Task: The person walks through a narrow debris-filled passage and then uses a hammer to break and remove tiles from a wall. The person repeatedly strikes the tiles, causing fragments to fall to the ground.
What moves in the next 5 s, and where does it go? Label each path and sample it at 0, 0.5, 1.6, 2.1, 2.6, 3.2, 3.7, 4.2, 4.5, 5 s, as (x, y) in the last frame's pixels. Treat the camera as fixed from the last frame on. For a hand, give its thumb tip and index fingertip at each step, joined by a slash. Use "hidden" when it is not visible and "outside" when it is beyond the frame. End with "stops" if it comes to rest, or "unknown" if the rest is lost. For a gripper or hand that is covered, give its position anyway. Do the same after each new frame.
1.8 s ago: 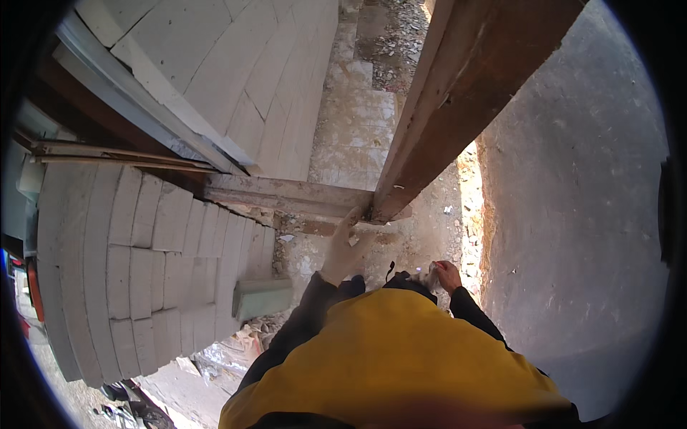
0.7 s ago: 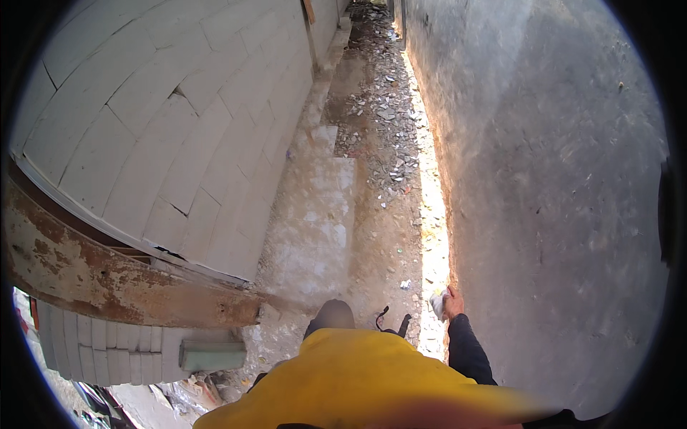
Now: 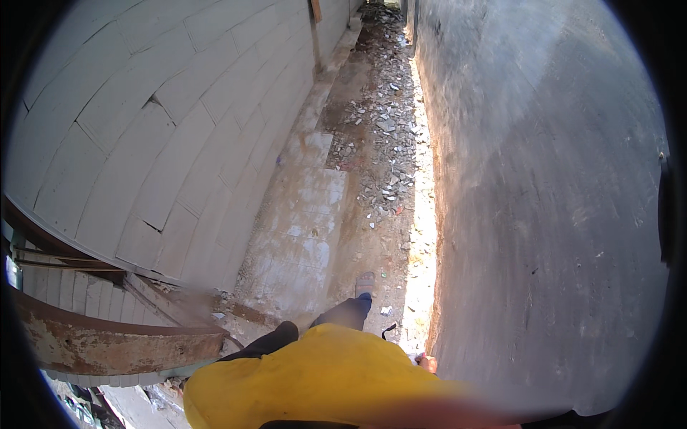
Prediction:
white knit glove with red cuff: (425, 307) (430, 282) (390, 150) (379, 152) (362, 100) (356, 81) (346, 67) (351, 63) (355, 60) (367, 50)
left hand: (319, 325)/(318, 322) (356, 222)/(336, 207) (341, 153)/(328, 173) (328, 116)/(319, 129) (303, 101)/(296, 113) (306, 72)/(300, 81) (310, 54)/(306, 63) (306, 47)/(302, 55) (312, 47)/(308, 54) (333, 35)/(331, 39)
right hand: (417, 359)/(423, 354) (436, 292)/(434, 290) (396, 147)/(396, 150) (379, 149)/(384, 154) (365, 100)/(369, 101) (357, 77)/(359, 79) (350, 64)/(351, 65) (351, 61)/(352, 63) (354, 58)/(357, 60) (370, 47)/(372, 50)

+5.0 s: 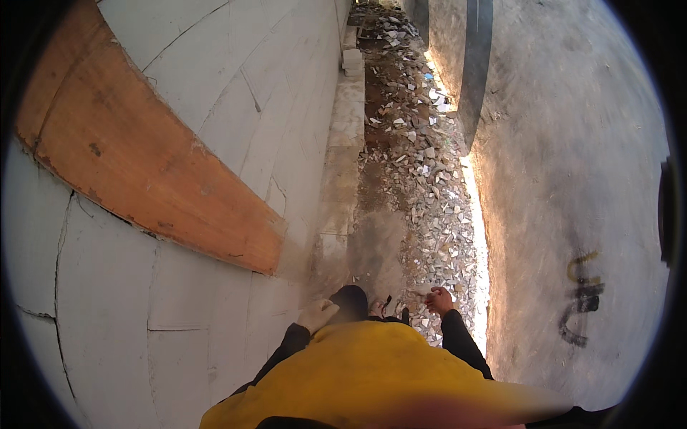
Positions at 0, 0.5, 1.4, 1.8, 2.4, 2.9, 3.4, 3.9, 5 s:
white knit glove with red cuff: (421, 297) (435, 267) (454, 220) (470, 157) (458, 112) (450, 90) (435, 120) (433, 117) (475, 176)
left hand: (337, 308)/(332, 307) (361, 252)/(355, 256) (359, 230)/(357, 232) (407, 162)/(398, 155) (452, 105)/(455, 113) (444, 87)/(447, 92) (427, 116)/(429, 120) (427, 107)/(428, 112) (372, 174)/(370, 177)
right hand: (428, 295)/(430, 290) (433, 291)/(433, 292) (459, 216)/(459, 217) (473, 155)/(471, 154) (474, 101)/(469, 100) (455, 86)/(456, 84) (443, 109)/(439, 109) (431, 115)/(425, 117) (472, 166)/(465, 165)

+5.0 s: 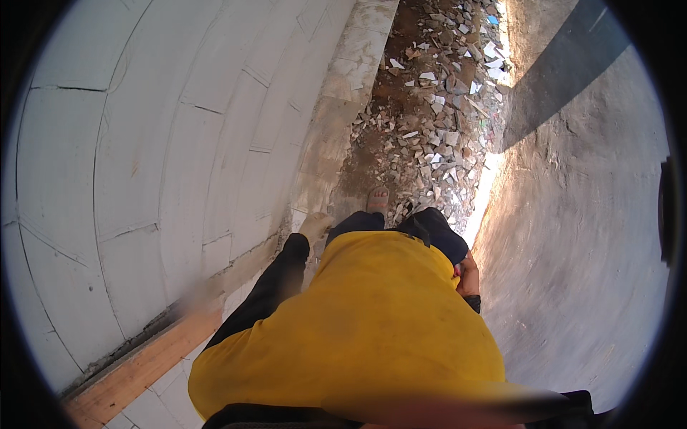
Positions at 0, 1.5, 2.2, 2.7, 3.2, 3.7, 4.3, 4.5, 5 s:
left hand: (333, 219)/(328, 226) (374, 71)/(377, 76) (389, 5)/(386, 12) outside/(386, 1) outside outside unknown
right hand: (462, 258)/(459, 244) (472, 135)/(470, 131) (470, 33)/(463, 34) (475, 16)/(472, 15) outside outside outside outside outside

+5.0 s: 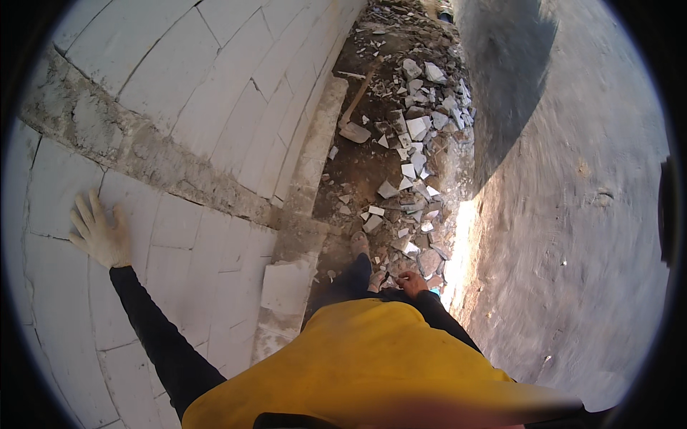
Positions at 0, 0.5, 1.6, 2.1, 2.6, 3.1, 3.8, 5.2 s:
right hand: (400, 280)/(401, 276) (439, 243)/(439, 242) (431, 231)/(430, 231) (424, 224)/(424, 224) (433, 226)/(434, 226) (447, 172)/(447, 177) (457, 131)/(456, 135) (433, 50)/(434, 55)

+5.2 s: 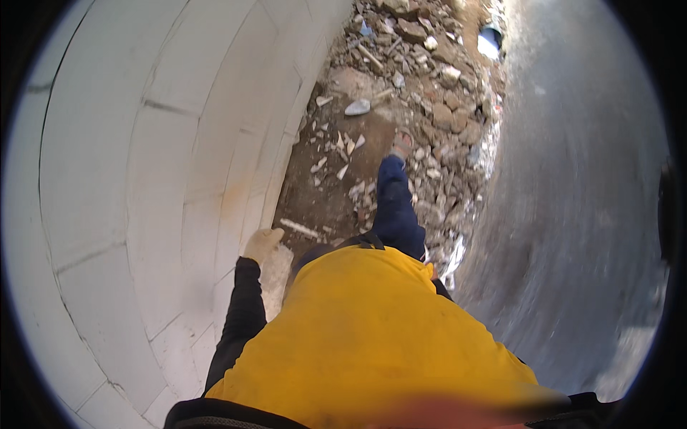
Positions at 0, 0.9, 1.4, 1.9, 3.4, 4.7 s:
wooden-handled hammer: (370, 57) (370, 57) (370, 57) (370, 57) (370, 58) (366, 73)
thin metal chisel: hidden (393, 46) (393, 46) (393, 46) (362, 76) (353, 104)
left hand: (282, 236)/(277, 242) (363, 78)/(349, 97) (416, 67)/(416, 83) (424, 98)/(406, 104) (410, 94)/(400, 97) (428, 80)/(427, 85)
right hand: (416, 262)/(416, 260) (467, 60)/(466, 64) (439, 39)/(440, 44) (410, 49)/(408, 52) (374, 72)/(374, 69) (361, 88)/(359, 86)

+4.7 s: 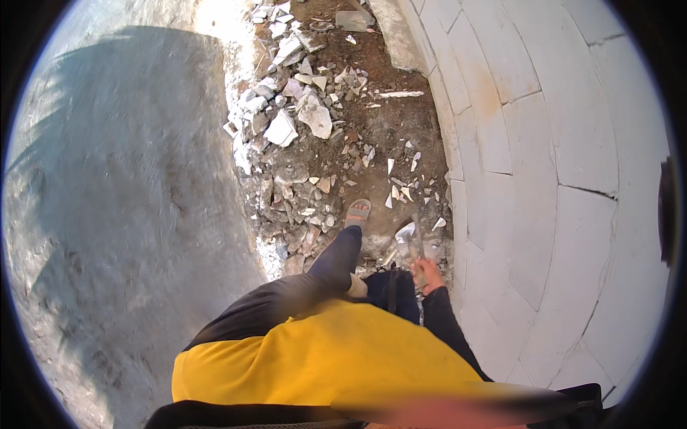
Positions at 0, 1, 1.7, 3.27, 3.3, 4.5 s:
wooden-handled hammer: (420, 277) (462, 211) (446, 137) (409, 116) (407, 115) (426, 82)
thin metal chisel: (418, 240) (451, 193) (437, 114) (404, 100) (404, 100) (411, 35)
left hand: (365, 301)/(362, 296) (396, 160)/(393, 161) (353, 97)/(344, 101) (401, 92)/(410, 91) (400, 97)/(408, 94) (418, 13)/(417, 12)
right hand: (417, 260)/(420, 261) (459, 215)/(462, 216) (441, 129)/(442, 130) (402, 108)/(404, 107) (401, 108)/(403, 107) (415, 75)/(420, 84)

